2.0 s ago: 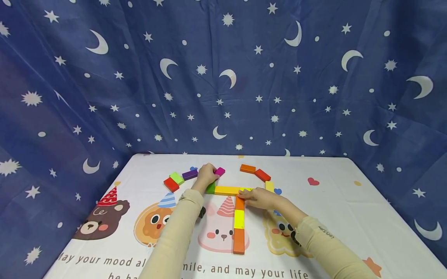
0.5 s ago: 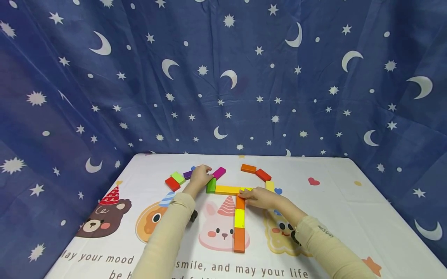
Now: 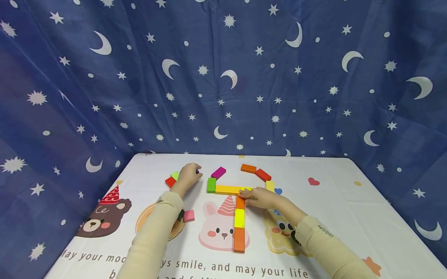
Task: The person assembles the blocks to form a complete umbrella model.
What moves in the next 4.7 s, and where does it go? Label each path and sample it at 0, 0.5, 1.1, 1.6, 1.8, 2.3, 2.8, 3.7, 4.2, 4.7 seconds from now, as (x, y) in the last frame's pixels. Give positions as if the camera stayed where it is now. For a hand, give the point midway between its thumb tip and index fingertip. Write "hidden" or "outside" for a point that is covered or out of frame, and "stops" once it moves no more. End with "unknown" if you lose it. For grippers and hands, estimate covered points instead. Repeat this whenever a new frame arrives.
left hand: (200, 171) (192, 173) (191, 173) (191, 175) (190, 175) (190, 175) (192, 175) (192, 175) (195, 173) (198, 171)

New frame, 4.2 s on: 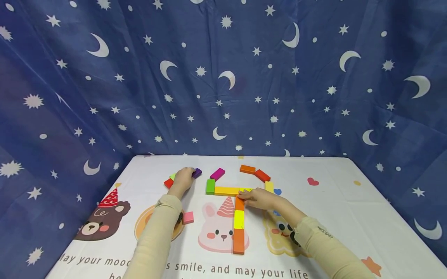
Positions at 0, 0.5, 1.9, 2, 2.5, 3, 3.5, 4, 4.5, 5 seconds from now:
dark purple block: (196, 173) (199, 171) (217, 167) (219, 166) (230, 165) (233, 165) (233, 169) stops
left hand: (193, 174) (196, 172) (215, 167) (218, 167) (226, 166) (230, 167) (230, 169) (231, 169) (226, 166) (221, 173)

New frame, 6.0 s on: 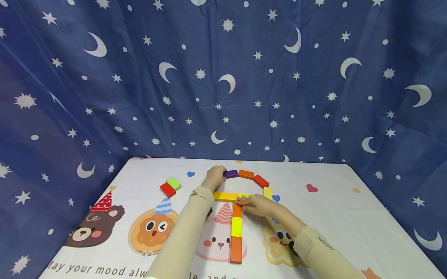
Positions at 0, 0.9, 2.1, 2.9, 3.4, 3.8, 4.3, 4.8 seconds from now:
left hand: (226, 175) (225, 173) (215, 182) (215, 181) (211, 181) (209, 186) (204, 189) (196, 197)

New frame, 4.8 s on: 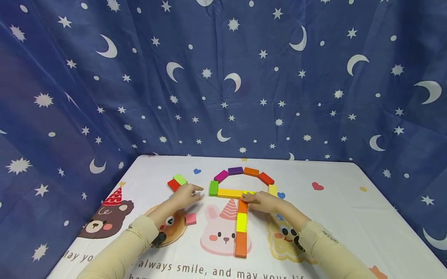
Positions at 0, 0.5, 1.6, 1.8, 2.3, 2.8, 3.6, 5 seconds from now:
red block: (174, 185) (174, 185) (174, 185) (174, 185) (175, 186) (175, 186) (175, 187) (180, 193)
left hand: (202, 193) (197, 203) (181, 198) (177, 190) (174, 183) (175, 188) (177, 187) (182, 193)
right hand: (243, 202) (244, 202) (246, 231) (246, 238) (246, 242) stops

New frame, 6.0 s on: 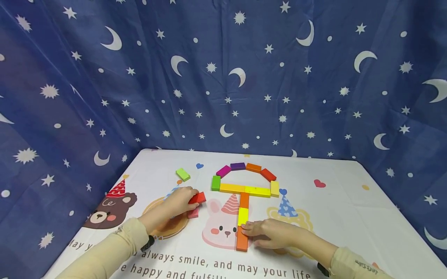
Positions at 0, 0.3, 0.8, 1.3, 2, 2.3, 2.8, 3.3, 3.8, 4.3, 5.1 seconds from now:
red block: (197, 198) (200, 205) (204, 213) (209, 224) (214, 242) (220, 252) (226, 259) (231, 259) stops
left hand: (198, 200) (203, 207) (209, 213) (214, 224) (220, 243) (225, 254) (231, 261) (234, 261) stops

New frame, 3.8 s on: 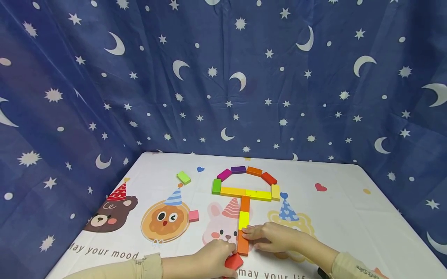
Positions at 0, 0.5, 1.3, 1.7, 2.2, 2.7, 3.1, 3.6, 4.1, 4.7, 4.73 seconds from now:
left hand: (236, 267) (236, 265) (235, 266) (236, 265) (235, 240) (214, 200) (204, 190) (198, 182) (194, 174) (190, 176) (190, 176)

